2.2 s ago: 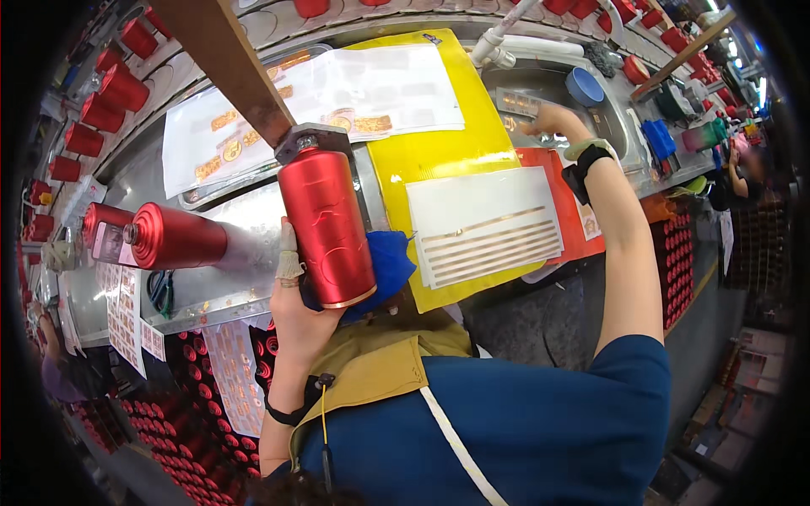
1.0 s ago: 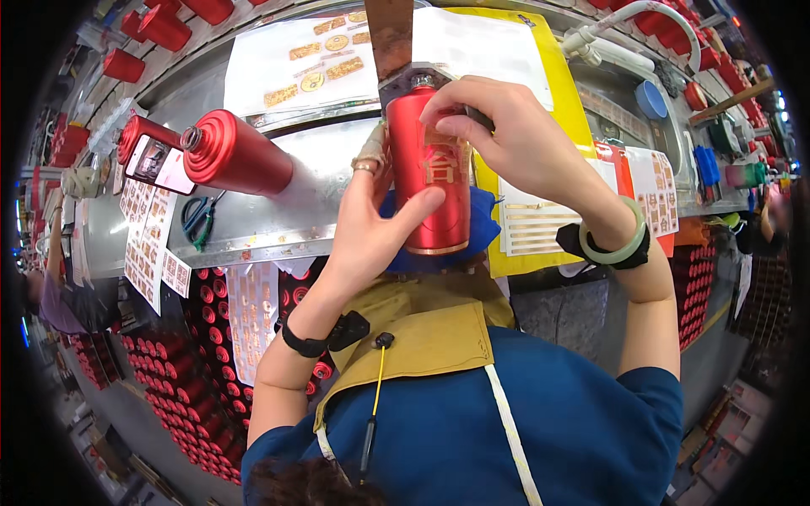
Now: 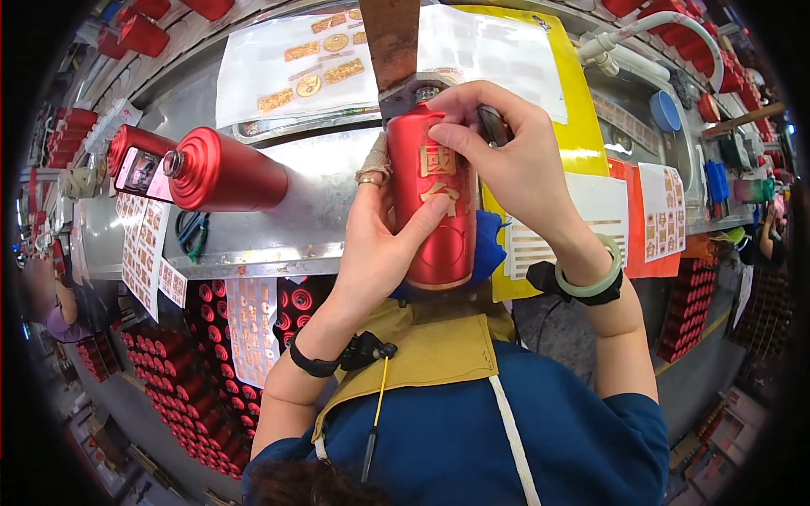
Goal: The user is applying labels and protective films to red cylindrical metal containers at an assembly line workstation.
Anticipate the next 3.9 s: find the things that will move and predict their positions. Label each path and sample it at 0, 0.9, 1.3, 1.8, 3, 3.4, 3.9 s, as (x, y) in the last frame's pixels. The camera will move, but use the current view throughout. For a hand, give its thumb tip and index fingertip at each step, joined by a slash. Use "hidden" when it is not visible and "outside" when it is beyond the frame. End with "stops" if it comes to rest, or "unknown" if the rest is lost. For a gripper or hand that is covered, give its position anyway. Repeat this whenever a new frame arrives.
black squeegee card: (492, 125) (493, 126) (494, 126) (512, 134) (493, 121) (473, 73) (484, 77)
left hand: (446, 197)/(416, 155) (446, 203)/(411, 148) (444, 202)/(410, 147) (426, 148)/(407, 110) (449, 160)/(407, 109) (448, 164)/(403, 112) (410, 143)/(413, 123)
right hand: (441, 134)/(437, 113) (440, 132)/(437, 115) (439, 131)/(436, 114) (464, 124)/(463, 105) (436, 129)/(449, 103) (475, 84)/(463, 56) (494, 91)/(473, 72)

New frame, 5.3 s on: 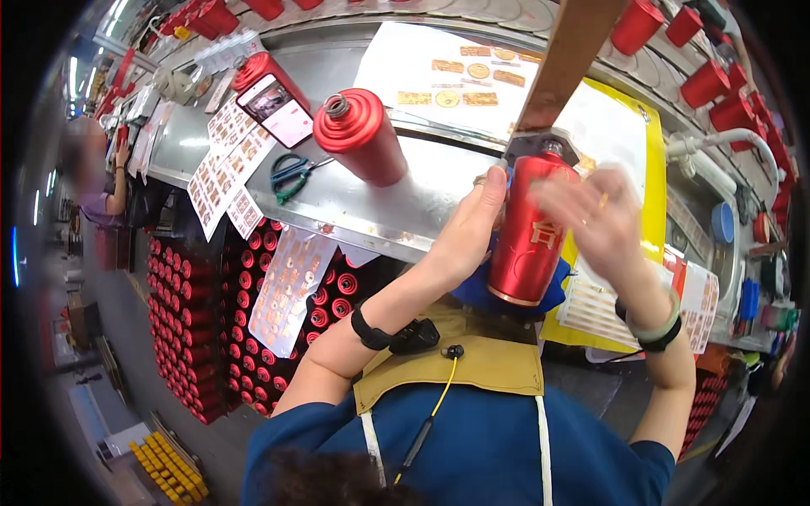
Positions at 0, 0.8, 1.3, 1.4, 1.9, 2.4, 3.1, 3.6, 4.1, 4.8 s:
black squeegee card: hidden (558, 222) (616, 266) (620, 261) (632, 254) (579, 223) (514, 180) (517, 157) (586, 172) (611, 185)
left hand: (491, 164)/(518, 170) (500, 164)/(545, 199) (538, 236)/(551, 167) (544, 241)/(566, 179) (544, 248)/(564, 207) (523, 253)/(539, 203) (446, 197)/(480, 161) (435, 191)/(471, 160) (474, 197)/(502, 199) (551, 236)/(523, 176)
right hand: (555, 212)/(545, 198) (573, 239)/(561, 237) (620, 271)/(631, 251) (628, 267)/(638, 246) (642, 248)/(648, 230) (592, 240)/(589, 225) (527, 203)/(520, 180) (533, 171)/(530, 151) (585, 192)/(579, 182) (605, 184)/(602, 162)

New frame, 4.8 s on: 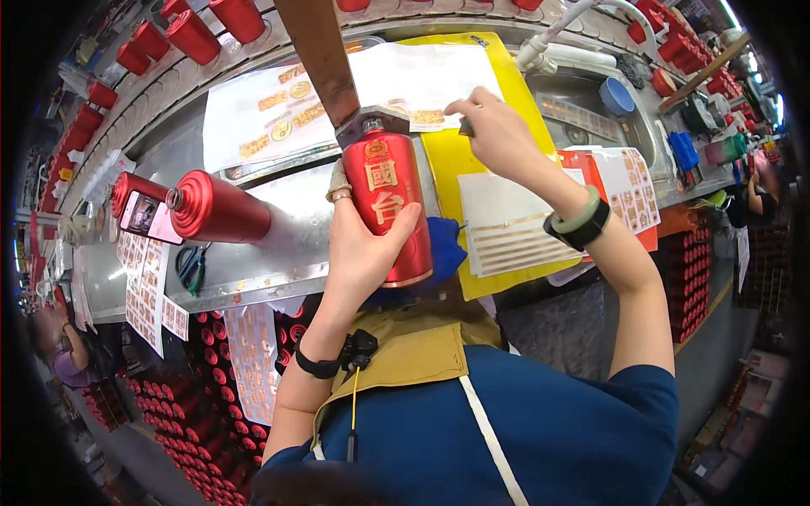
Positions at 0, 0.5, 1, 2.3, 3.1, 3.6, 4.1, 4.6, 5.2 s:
gold Chinese character decal: (383, 186) (377, 189) (367, 195) (377, 190) (383, 182) stops
gold band decal with round medallion: (400, 110) (400, 110) (400, 110) (486, 90) (446, 172) (385, 271) (385, 257) stops
black squeegee card: (466, 126) (511, 118) (536, 114) hidden (513, 94) (491, 220) (470, 219) stops
left hand: (414, 208)/(366, 168) (404, 214)/(360, 174) (387, 221)/(334, 182) (408, 211)/(366, 177) (433, 126)/(411, 74) (337, 248)/(316, 217) (341, 250)/(334, 226) (354, 247)/(354, 228) (363, 252)/(358, 239)
right hand: (460, 128)/(446, 110) (514, 101)/(500, 89) (518, 99)/(509, 94) (514, 86)/(525, 89) (463, 94)/(452, 65) (451, 238)/(451, 234) (432, 235)/(438, 228) stops

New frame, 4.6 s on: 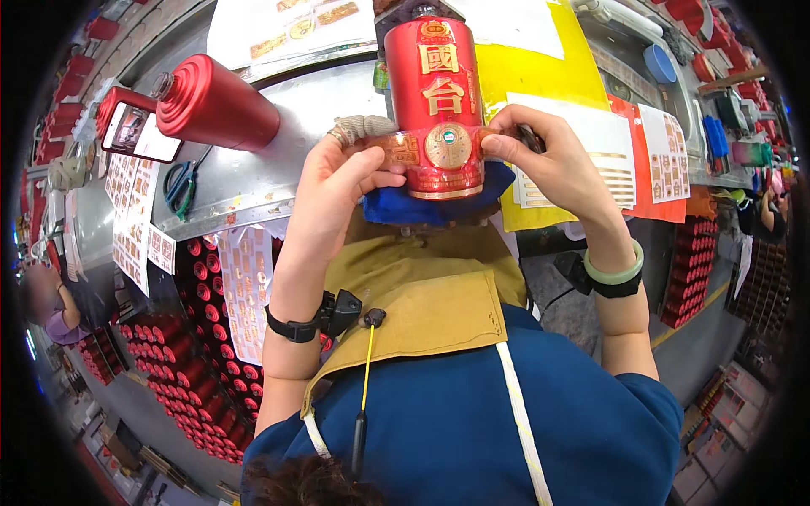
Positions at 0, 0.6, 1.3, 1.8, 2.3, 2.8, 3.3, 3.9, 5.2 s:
gold Chinese character decal: (442, 72) (442, 72) (442, 72) (442, 72) (442, 72) (442, 72) (442, 74) (405, 75) (397, 81)
gold band decal with round medallion: (448, 145) (448, 145) (446, 145) (448, 143) (446, 145) (447, 148) (444, 143) (422, 144) (420, 143)
black squeegee card: (530, 138) (528, 140) (526, 140) (526, 140) (527, 140) (511, 155) (493, 172) (514, 169) (517, 154)
right hand: (483, 144)/(487, 145) (485, 145)/(489, 148) (484, 143)/(487, 147) (483, 143)/(486, 147) (482, 146)/(491, 144) (505, 111)/(476, 98) (440, 194)/(485, 87) (461, 191)/(489, 90) (481, 141)/(504, 133)

